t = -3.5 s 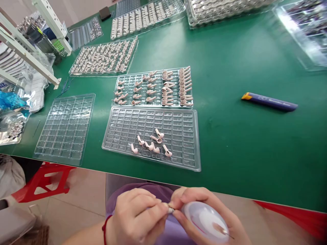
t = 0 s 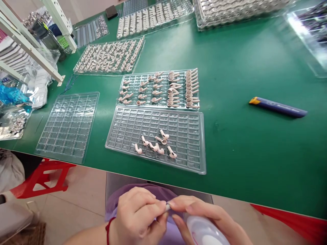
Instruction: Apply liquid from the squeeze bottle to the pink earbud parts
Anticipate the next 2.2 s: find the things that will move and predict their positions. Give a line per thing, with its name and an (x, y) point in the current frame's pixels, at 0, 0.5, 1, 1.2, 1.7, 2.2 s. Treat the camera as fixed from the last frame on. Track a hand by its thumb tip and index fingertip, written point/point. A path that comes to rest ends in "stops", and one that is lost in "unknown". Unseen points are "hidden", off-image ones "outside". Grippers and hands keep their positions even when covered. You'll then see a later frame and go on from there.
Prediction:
translucent squeeze bottle: hidden hidden (229, 230) (226, 228) (204, 225) (180, 220)
pink earbud shell: (167, 207) (167, 206) (168, 206) (168, 205) (161, 197) (158, 196)
left hand: (163, 210)/(170, 211) (167, 215)/(175, 218) (160, 207)/(168, 209) (162, 208)/(168, 209) (167, 204)/(164, 201) (162, 195)/(162, 195)

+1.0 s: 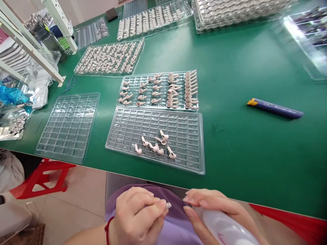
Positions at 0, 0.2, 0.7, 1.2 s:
translucent squeeze bottle: (227, 229) (224, 227) (203, 224) (179, 220)
pink earbud shell: (168, 206) (168, 205) (161, 197) (158, 196)
left hand: (160, 207)/(168, 208) (161, 207)/(168, 208) (167, 204)/(163, 201) (161, 195)/(161, 195)
right hand: (189, 206)/(200, 207) (183, 204)/(192, 202) (173, 204)/(180, 202) (171, 201)/(168, 201)

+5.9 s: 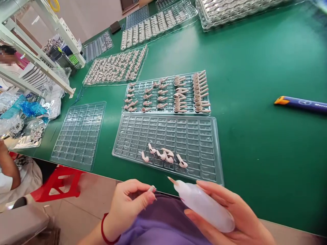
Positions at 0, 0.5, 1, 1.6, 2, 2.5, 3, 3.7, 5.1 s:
translucent squeeze bottle: hidden (202, 213) (205, 217) (210, 219) (210, 221) (212, 215) (211, 215) (220, 226) (222, 230)
pink earbud shell: (152, 190) (176, 212) (178, 216) (179, 218) (179, 221) (182, 220) (180, 219) (184, 226) (187, 228)
left hand: (157, 195)/(156, 194) (176, 212)/(179, 222) (181, 222)/(184, 230) (188, 227)/(186, 223) (188, 231)/(187, 224) (184, 227)/(190, 226) (191, 236)/(189, 223) (185, 232)/(188, 223) (175, 229)/(186, 227)

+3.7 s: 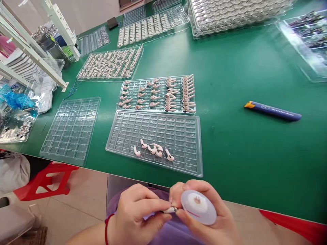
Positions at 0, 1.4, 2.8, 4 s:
translucent squeeze bottle: (199, 207) (200, 210) (198, 201) (192, 207)
pink earbud shell: (170, 210) (173, 212) (163, 204) (166, 205)
left hand: (171, 215)/(174, 208) (162, 213)/(172, 210) (165, 209)/(165, 208) (170, 212)/(170, 208)

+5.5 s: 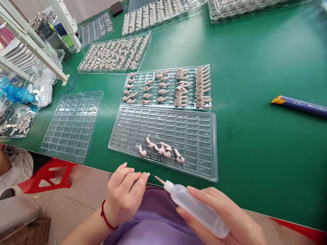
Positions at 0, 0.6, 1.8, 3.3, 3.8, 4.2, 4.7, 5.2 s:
translucent squeeze bottle: (197, 210) (195, 210) (220, 207) (173, 218) (173, 217) (174, 217) (174, 214) (197, 232)
pink earbud shell: (147, 175) (148, 175) (160, 192) (157, 192) (158, 192) (158, 192) (158, 191) (160, 199)
left hand: (141, 178)/(148, 176) (141, 177)/(150, 176) (154, 192)/(160, 193) (162, 192)/(163, 199) (164, 191)/(163, 199) (164, 190)/(162, 197) (162, 190)/(162, 196) (157, 200)/(163, 197)
right hand: (186, 206)/(186, 189) (186, 207)/(184, 189) (201, 208)/(198, 190) (171, 197)/(166, 196) (172, 198)/(167, 196) (174, 199)/(167, 196) (173, 198)/(168, 194) (177, 207)/(178, 203)

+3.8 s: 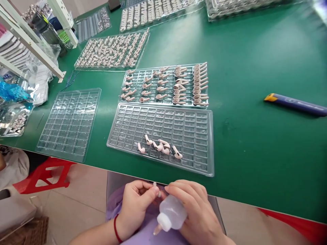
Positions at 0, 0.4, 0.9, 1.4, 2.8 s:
translucent squeeze bottle: (172, 212) (172, 212) (172, 210) (195, 226) (200, 228)
pink earbud shell: (156, 189) (157, 188) (156, 188) (159, 195) (162, 196)
left hand: (162, 187)/(161, 195) (162, 186)/(160, 194) (160, 187)/(161, 192) (156, 196)/(161, 194) (159, 198)/(163, 195)
right hand: (170, 194)/(165, 192) (172, 195)/(165, 192) (171, 194)/(166, 190) (175, 203)/(177, 199) (181, 205)/(183, 203)

